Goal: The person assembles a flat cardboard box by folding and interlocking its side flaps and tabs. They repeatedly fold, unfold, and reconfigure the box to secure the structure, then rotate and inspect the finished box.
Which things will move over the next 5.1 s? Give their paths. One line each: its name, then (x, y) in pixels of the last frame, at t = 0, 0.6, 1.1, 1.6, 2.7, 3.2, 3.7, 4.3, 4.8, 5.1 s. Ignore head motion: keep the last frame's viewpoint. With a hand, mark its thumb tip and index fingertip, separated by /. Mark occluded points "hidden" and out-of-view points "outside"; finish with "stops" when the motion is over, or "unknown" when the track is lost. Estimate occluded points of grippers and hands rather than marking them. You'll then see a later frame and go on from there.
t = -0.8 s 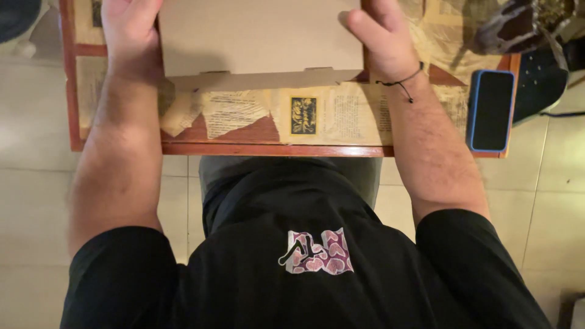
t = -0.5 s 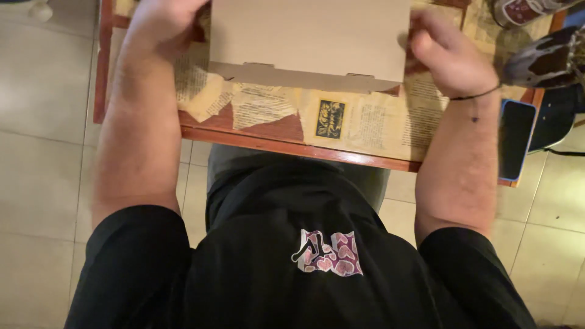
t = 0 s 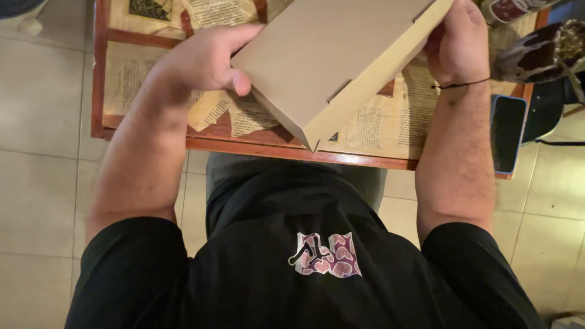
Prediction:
brown cardboard box: (336, 62) (349, 48) (330, 30) (353, 47) outside (352, 24) (368, 10) (347, 86) (347, 98) (346, 97)
left hand: (239, 80)/(277, 41) outside/(252, 5) outside (299, 43)/(297, 3) (267, 47)/outside (242, 47)/outside (240, 12)/outside (249, 124)/(280, 20) (245, 135)/(276, 31) (246, 137)/(277, 31)
right hand: outside/(436, 11) outside outside (371, 73)/(423, 9) (417, 35)/(416, 13) (457, 63)/outside (469, 37)/outside (450, 153)/(419, 76) (447, 162)/(417, 86) (449, 160)/(420, 83)

